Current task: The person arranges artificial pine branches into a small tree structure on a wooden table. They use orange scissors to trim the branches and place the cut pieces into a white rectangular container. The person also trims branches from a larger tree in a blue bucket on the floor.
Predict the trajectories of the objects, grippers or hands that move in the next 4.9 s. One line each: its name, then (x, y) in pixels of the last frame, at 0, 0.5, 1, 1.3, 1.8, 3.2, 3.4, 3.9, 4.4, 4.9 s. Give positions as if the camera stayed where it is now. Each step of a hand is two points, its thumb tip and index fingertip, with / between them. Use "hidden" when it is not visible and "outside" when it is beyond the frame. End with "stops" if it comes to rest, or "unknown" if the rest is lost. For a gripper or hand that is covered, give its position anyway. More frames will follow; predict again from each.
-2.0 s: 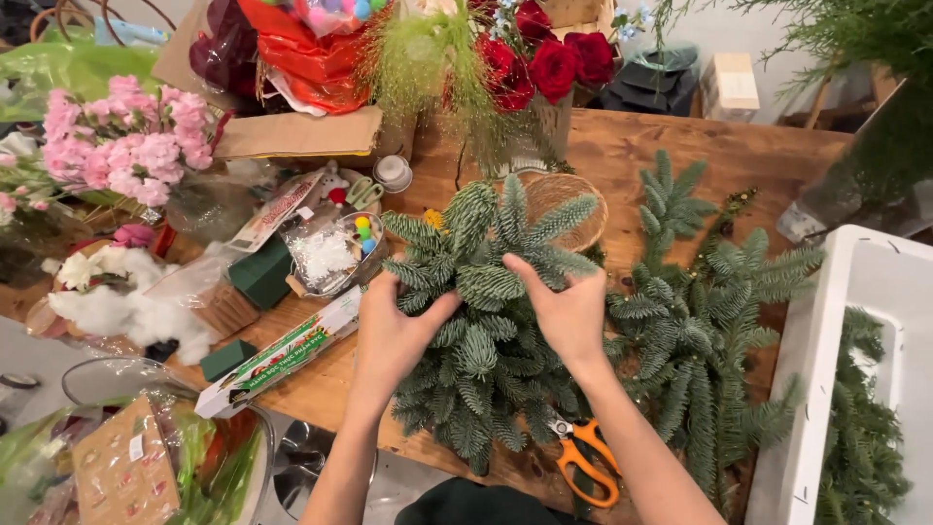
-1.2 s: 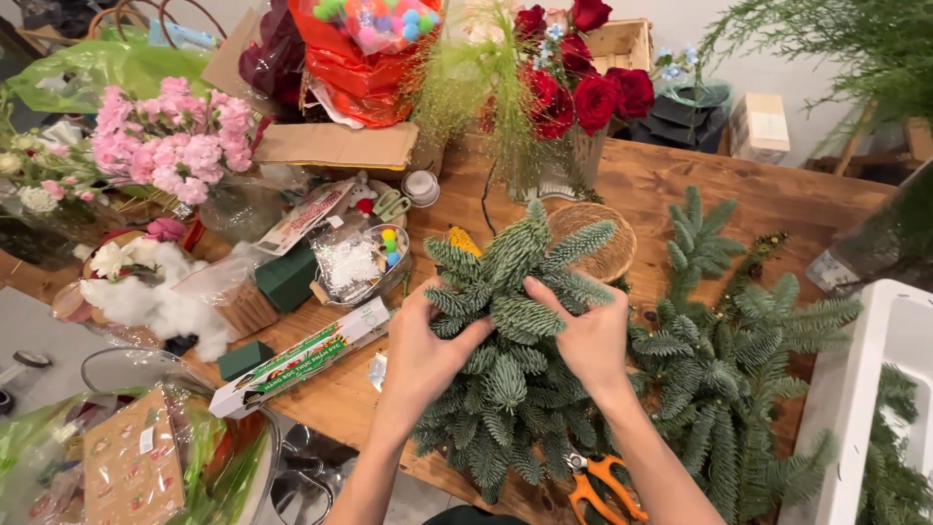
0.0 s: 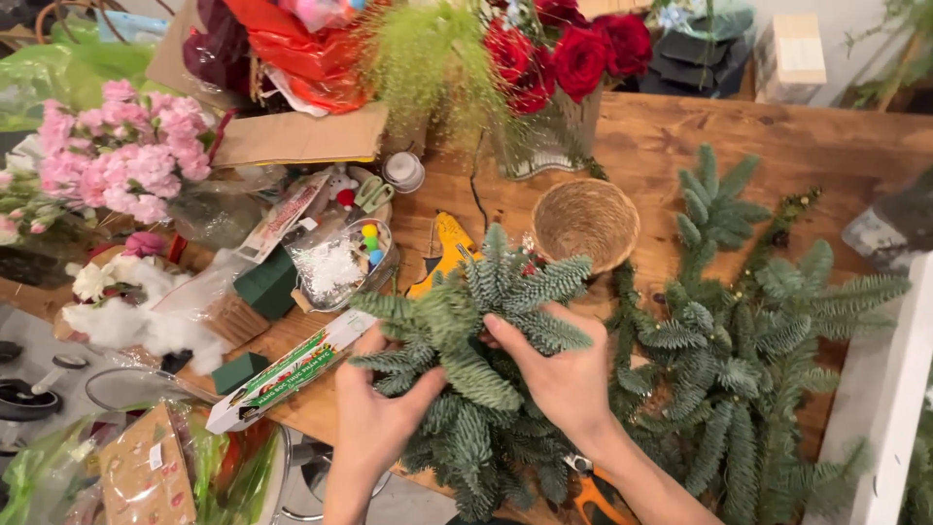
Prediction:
small pine tree arrangement: (466, 400) (493, 388) (495, 381) (502, 375) (502, 374) (483, 383) (482, 384) (480, 364) (482, 375) (482, 375)
forked pine sprig: (522, 292) (539, 295) (520, 309) (550, 288) (540, 291) (526, 312) (525, 315) (540, 302) stops
left hand: (443, 366)/(429, 332) (452, 358)/(429, 344) (450, 358)/(429, 336) (456, 357)/(437, 327) (452, 357)/(432, 328) (455, 374)/(423, 327) (453, 375)/(431, 341) (441, 372)/(403, 313) (402, 399)/(373, 307) (296, 421)/(302, 375)
right hand: (490, 320)/(486, 320) (518, 338)/(533, 298) (483, 338)/(482, 304) (555, 353)/(548, 295) (537, 339)/(525, 310) (522, 391)/(514, 310) (520, 382)/(513, 324) (765, 392)/(760, 395) (599, 491)/(593, 467) (564, 468)/(564, 438)

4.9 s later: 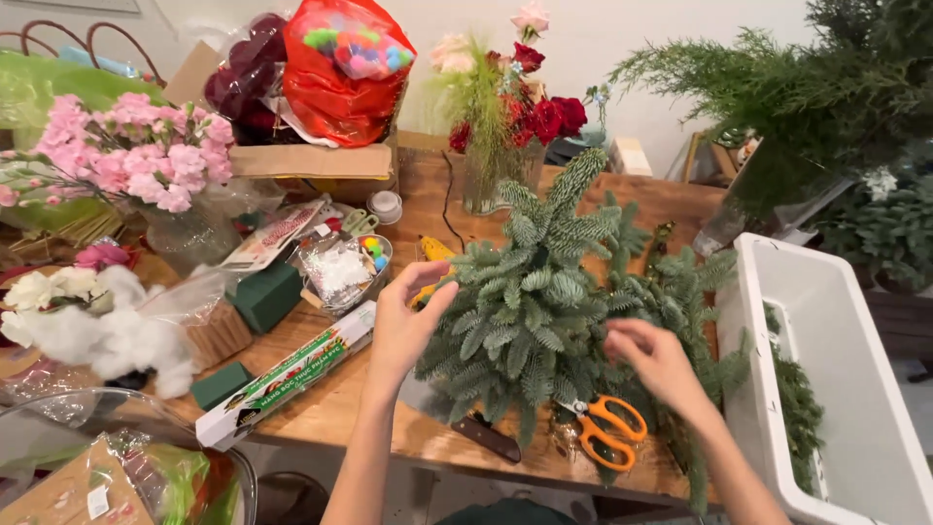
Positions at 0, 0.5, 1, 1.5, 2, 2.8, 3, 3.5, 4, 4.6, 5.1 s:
forked pine sprig: (583, 230) (583, 230) (583, 230) (580, 224) (583, 222) (578, 230) (578, 230) (596, 202) (575, 202) (587, 211) (586, 216)
left hand: (460, 288)/(450, 264) (437, 302)/(435, 284) (477, 284)/(468, 255) (548, 260)/(510, 220) (543, 262)/(526, 237) (546, 251)/(540, 233) (546, 254)/(540, 239) (530, 276)/(520, 249) (529, 272)/(514, 252) (533, 272)/(518, 241) (540, 265)/(498, 235)
right hand: (612, 341)/(603, 329) (618, 337)/(610, 320) (589, 255)/(590, 252) (569, 251)/(564, 254) (572, 246)/(562, 242) (565, 253)/(599, 279) (566, 253)/(598, 280) (591, 223)/(597, 232) (564, 234)/(567, 237) (556, 234)/(607, 249) (563, 248)/(592, 256)

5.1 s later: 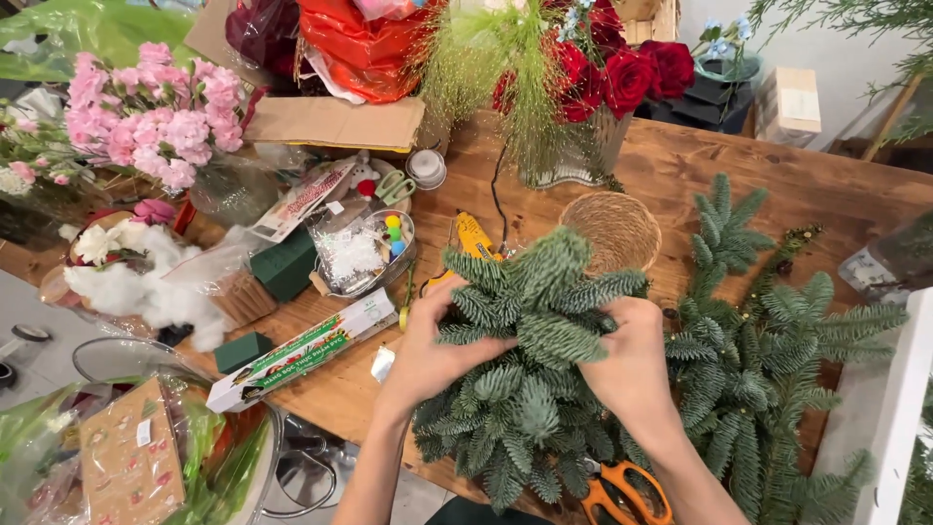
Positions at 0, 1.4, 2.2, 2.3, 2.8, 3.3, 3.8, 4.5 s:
small pine tree arrangement: (525, 376) (540, 343) (535, 349) (531, 359) (512, 410) (465, 435) (490, 398) (474, 407)
forked pine sprig: (598, 292) hidden (578, 316) (580, 314) (602, 334) stops
left hand: (518, 344)/(485, 276) (493, 318)/(509, 314) (524, 340)/(520, 311) (531, 339)/(522, 305) (495, 382)/(479, 289) (468, 414)/(475, 279) (482, 353)/(500, 251) (464, 322)/(496, 264)
right hand: (559, 324)/(592, 353) (598, 286)/(577, 276) (572, 345)/(563, 305) (567, 354)/(558, 309) (600, 376)/(601, 307) (641, 398)/(630, 341) (642, 444)/(637, 382) (653, 443)/(644, 413)

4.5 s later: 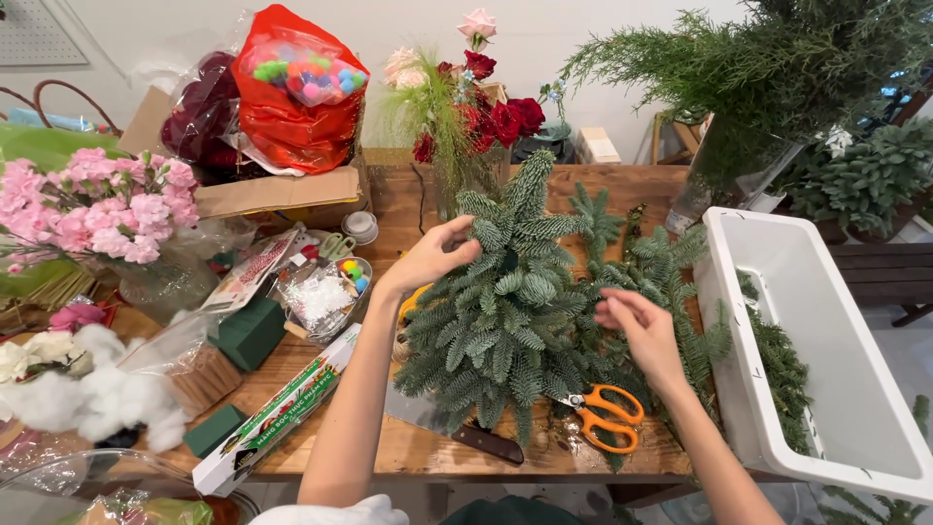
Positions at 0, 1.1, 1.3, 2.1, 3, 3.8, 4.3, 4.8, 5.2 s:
small pine tree arrangement: (499, 309) (496, 314) (495, 315) (503, 317) (505, 314) (526, 277) stops
forked pine sprig: (558, 226) (560, 226) (561, 226) (562, 222) (568, 180) (517, 201) (572, 205) (574, 204) (566, 216)
left hand: (479, 245)/(479, 220) (464, 253)/(474, 238) (451, 248)/(460, 233) (505, 277)/(472, 230) (483, 301)/(464, 282) (516, 239)/(505, 236) (519, 238)/(506, 232) stops
right hand: (612, 303)/(600, 292) (546, 251)/(547, 242) (551, 256)/(552, 253) (553, 256)/(554, 260) (563, 194)/(566, 208) (518, 221)/(517, 224) (550, 222)/(529, 230) (558, 219)/(538, 223) (546, 232)/(512, 248)

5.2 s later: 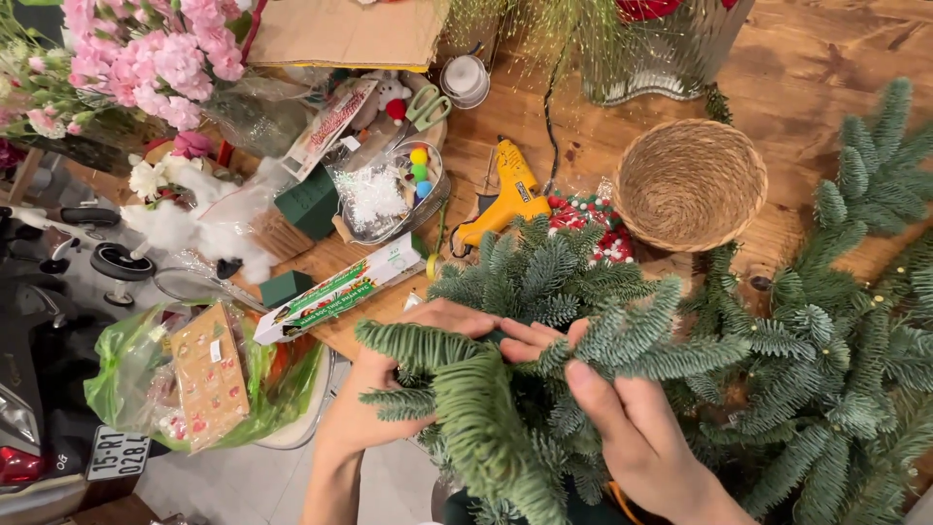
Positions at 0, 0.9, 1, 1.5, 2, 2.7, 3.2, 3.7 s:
forked pine sprig: (641, 344) (684, 338) (670, 349) (647, 355) (655, 334) (630, 322) (656, 325) (627, 324)
left hand: (469, 387)/(489, 327) (475, 377)/(491, 329) (474, 382)/(490, 332) (467, 389)/(487, 330) (474, 385)/(487, 350) (482, 383)/(492, 336) (489, 385)/(499, 335) (472, 373)/(475, 344)
right hand: (566, 367)/(503, 347) (619, 347)/(551, 332) (602, 361)/(532, 345) (583, 368)/(524, 346) (587, 358)/(519, 345) (565, 356)/(514, 304) (586, 362)/(587, 371) (565, 369)/(683, 455)

